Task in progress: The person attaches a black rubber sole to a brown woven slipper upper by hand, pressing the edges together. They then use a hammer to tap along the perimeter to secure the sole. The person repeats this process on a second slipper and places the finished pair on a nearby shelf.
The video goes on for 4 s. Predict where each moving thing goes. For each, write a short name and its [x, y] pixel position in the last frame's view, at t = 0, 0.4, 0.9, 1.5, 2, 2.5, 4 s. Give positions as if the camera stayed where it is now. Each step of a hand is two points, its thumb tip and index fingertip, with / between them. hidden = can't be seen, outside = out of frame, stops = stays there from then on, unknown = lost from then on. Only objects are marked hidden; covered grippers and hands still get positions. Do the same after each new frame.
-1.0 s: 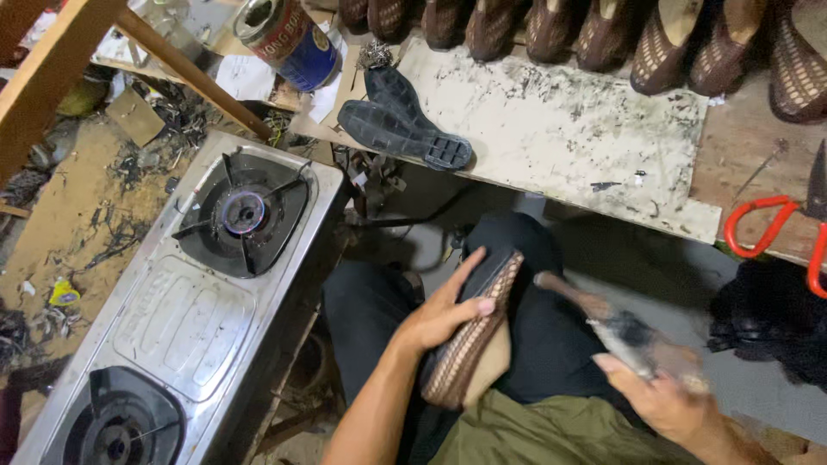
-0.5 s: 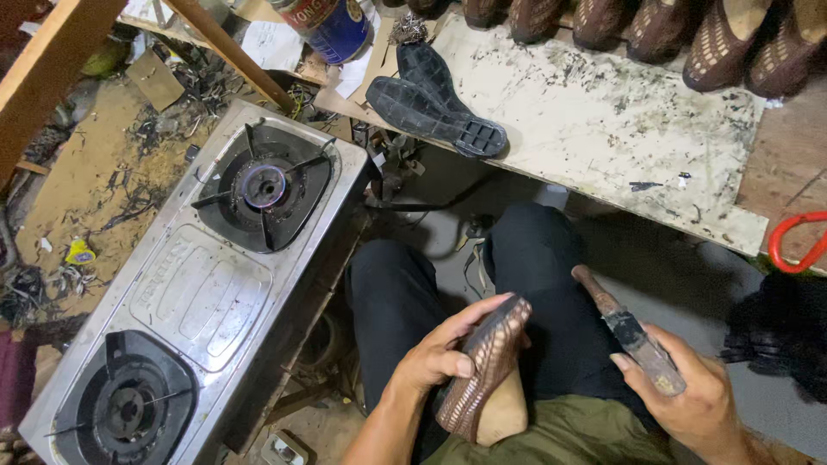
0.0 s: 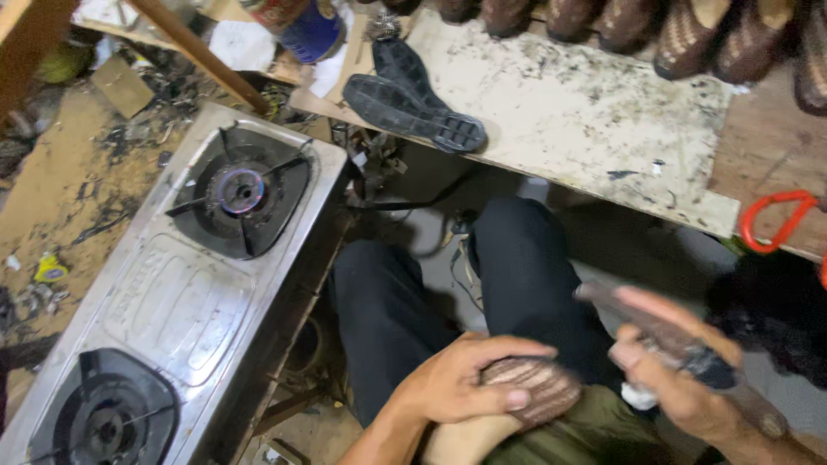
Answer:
brown woven slipper with black sole on a last: [510, 403] outside outside outside [448, 381] [444, 382] [440, 414]
hammer with white-wrapped handle: [682, 357] [680, 429] outside outside [694, 371] [683, 268] [625, 338]
left hand: [519, 400]/[538, 355] outside/[523, 464] outside outside [380, 312]/[434, 291] [422, 314]/[454, 300] [426, 338]/[465, 305]
right hand: [632, 360]/[636, 301] [620, 458]/[593, 420] outside outside [666, 214]/[679, 184] [629, 263]/[619, 235] [554, 360]/[530, 327]

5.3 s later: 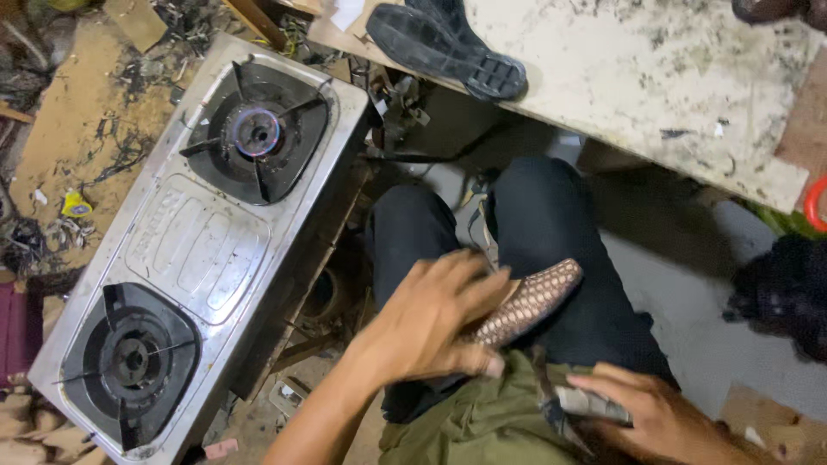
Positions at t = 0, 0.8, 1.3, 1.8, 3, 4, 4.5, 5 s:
brown woven slipper with black sole on a last: [510, 313] [485, 233] [484, 232] [484, 229] [474, 201] [486, 206] [486, 209] [526, 249]
hammer with white-wrapped handle: [578, 404] [629, 369] [642, 327] [593, 232] [501, 229] [550, 247] [785, 130] [814, 175]
left hand: [484, 368]/[493, 278] [432, 256]/[425, 230] [430, 258]/[422, 231] [432, 252]/[421, 222] [440, 240]/[410, 194] [442, 247]/[411, 205] [441, 243]/[415, 208] [447, 263]/[454, 257]
right hand: [590, 423]/[566, 370] [660, 390]/[640, 323] [606, 327]/[587, 275] [577, 280]/[574, 248] [507, 263]/[525, 238] [539, 278]/[560, 251] [775, 174]/[811, 144] [685, 264]/[726, 187]

